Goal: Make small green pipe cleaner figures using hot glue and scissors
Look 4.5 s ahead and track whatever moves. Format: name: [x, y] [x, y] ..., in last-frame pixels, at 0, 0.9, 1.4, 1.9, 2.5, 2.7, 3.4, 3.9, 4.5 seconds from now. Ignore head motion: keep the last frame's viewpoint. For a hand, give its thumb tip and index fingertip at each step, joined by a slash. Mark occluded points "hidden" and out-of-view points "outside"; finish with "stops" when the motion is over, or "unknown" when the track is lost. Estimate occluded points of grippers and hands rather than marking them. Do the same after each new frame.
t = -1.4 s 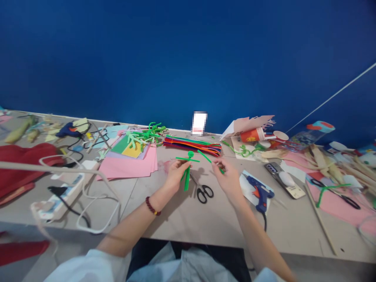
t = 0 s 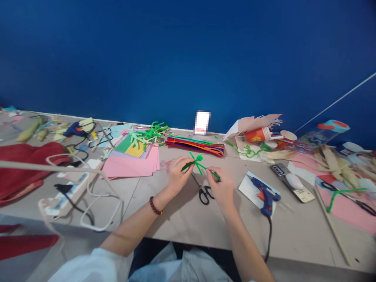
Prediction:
green pipe cleaner figure: [196, 162] [195, 163] [194, 169] [196, 172] [197, 173] [197, 174] [201, 170] [202, 170] [201, 176]
green pipe cleaner strand: [206, 168] [207, 175] [207, 176] [210, 176] [209, 193] [207, 194] stops

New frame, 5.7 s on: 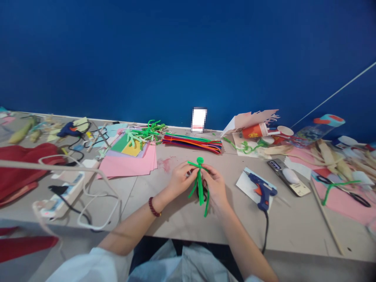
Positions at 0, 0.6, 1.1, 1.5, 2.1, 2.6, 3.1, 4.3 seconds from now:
green pipe cleaner figure: [199, 175] [199, 174] [198, 174] [199, 174] [200, 173] [211, 168] [211, 166] [199, 173]
green pipe cleaner strand: [208, 194] [205, 195] [205, 196] [206, 195] [209, 194] [216, 186] [216, 185] [213, 189]
left hand: [197, 171]/[199, 171] [196, 170]/[197, 170] [195, 170]/[197, 174] [196, 169]/[198, 175] [196, 164]/[193, 164] [200, 170]/[195, 169] [196, 164]/[196, 166] [188, 160]/[196, 167]
right hand: [202, 170]/[202, 167] [200, 172]/[201, 167] [199, 172]/[200, 167] [201, 172]/[201, 167] [205, 168]/[207, 165] [217, 166]/[219, 164] [216, 165]/[219, 164] [204, 169]/[208, 164]

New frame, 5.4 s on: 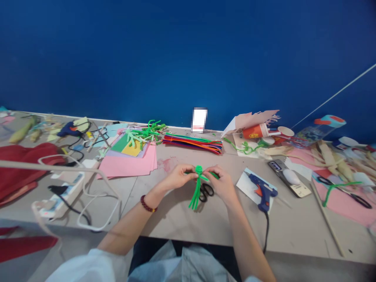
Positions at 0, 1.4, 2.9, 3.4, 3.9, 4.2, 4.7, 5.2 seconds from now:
green pipe cleaner figure: [198, 181] [196, 176] [195, 177] [195, 175] [195, 179] [195, 178] [192, 174] [192, 175]
green pipe cleaner strand: [213, 175] [209, 177] [209, 176] [209, 174] [213, 174] [213, 174] [206, 177] [206, 172]
left hand: [200, 175]/[198, 178] [198, 169]/[194, 171] [199, 172]/[196, 175] [199, 170]/[196, 170] [201, 176]/[198, 180] [198, 175]/[198, 178] [197, 168]/[194, 169] [196, 170]/[194, 172]
right hand: [205, 172]/[204, 174] [202, 174]/[200, 177] [203, 172]/[199, 173] [203, 173]/[198, 170] [206, 171]/[206, 173] [205, 172]/[204, 174] [199, 176]/[197, 177] [202, 173]/[202, 175]

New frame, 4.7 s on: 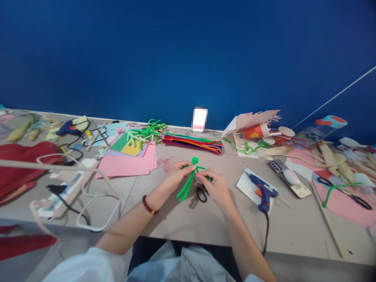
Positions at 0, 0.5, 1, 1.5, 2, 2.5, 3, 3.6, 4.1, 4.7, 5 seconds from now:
green pipe cleaner figure: [192, 174] [192, 175] [195, 177] [193, 177] [194, 183] [191, 177] [193, 176] [192, 179] [190, 176] [193, 177] [195, 176]
green pipe cleaner strand: [206, 177] [205, 172] [209, 174] [210, 175] [212, 175] [208, 177] [209, 174] [209, 171] [200, 171] [205, 169] [205, 169]
left hand: [197, 168]/[194, 169] [196, 170]/[194, 172] [196, 174]/[199, 171] [198, 172]/[194, 175] [200, 181]/[196, 185] [196, 169]/[194, 173] [193, 166]/[194, 172] [200, 176]/[197, 177] [198, 169]/[194, 170] [200, 171]/[199, 172] [196, 167]/[198, 172]
right hand: [199, 176]/[196, 177] [202, 173]/[202, 175] [203, 176]/[203, 179] [202, 175]/[201, 177] [204, 174]/[203, 176] [201, 176]/[200, 177] [204, 173]/[202, 175] [205, 172]/[204, 173] [198, 175]/[195, 175] [208, 169]/[206, 169] [208, 169]/[205, 169]

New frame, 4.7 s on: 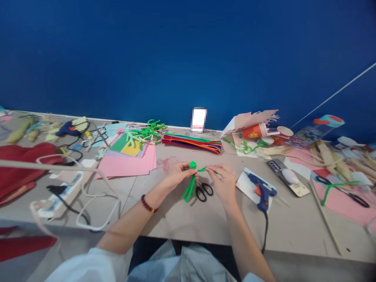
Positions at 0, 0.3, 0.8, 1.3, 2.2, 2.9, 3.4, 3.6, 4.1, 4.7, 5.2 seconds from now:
left hand: [199, 171]/[198, 172] [195, 167]/[198, 172] [199, 171]/[196, 170] [200, 175]/[197, 174] [197, 171]/[194, 172] [196, 172]/[193, 171] [199, 175]/[196, 176] [200, 179]/[197, 180] [195, 169]/[193, 171] [196, 167]/[194, 167] [198, 172]/[196, 173]
right hand: [207, 169]/[205, 168] [207, 169]/[204, 169] [206, 171]/[202, 172] [206, 171]/[203, 172] [205, 170]/[203, 172] [205, 172]/[202, 172] [205, 170]/[203, 172] [204, 170]/[203, 172] [201, 174]/[200, 175] [207, 170]/[204, 171] [207, 170]/[205, 171]

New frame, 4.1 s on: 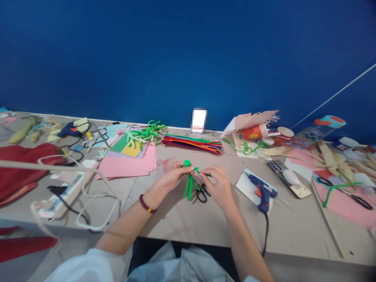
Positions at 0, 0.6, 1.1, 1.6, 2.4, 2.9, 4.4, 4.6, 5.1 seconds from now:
green pipe cleaner figure: [189, 175] [187, 176] [189, 178] [189, 174] [189, 175] [192, 175] [192, 181] [191, 183] [190, 180]
left hand: [195, 170]/[192, 172] [196, 168]/[193, 168] [198, 173]/[196, 174] [196, 169]/[194, 169] [196, 167]/[195, 169] [193, 167]/[194, 168] [197, 175]/[196, 177] [196, 177]/[196, 179] [195, 172]/[193, 173]

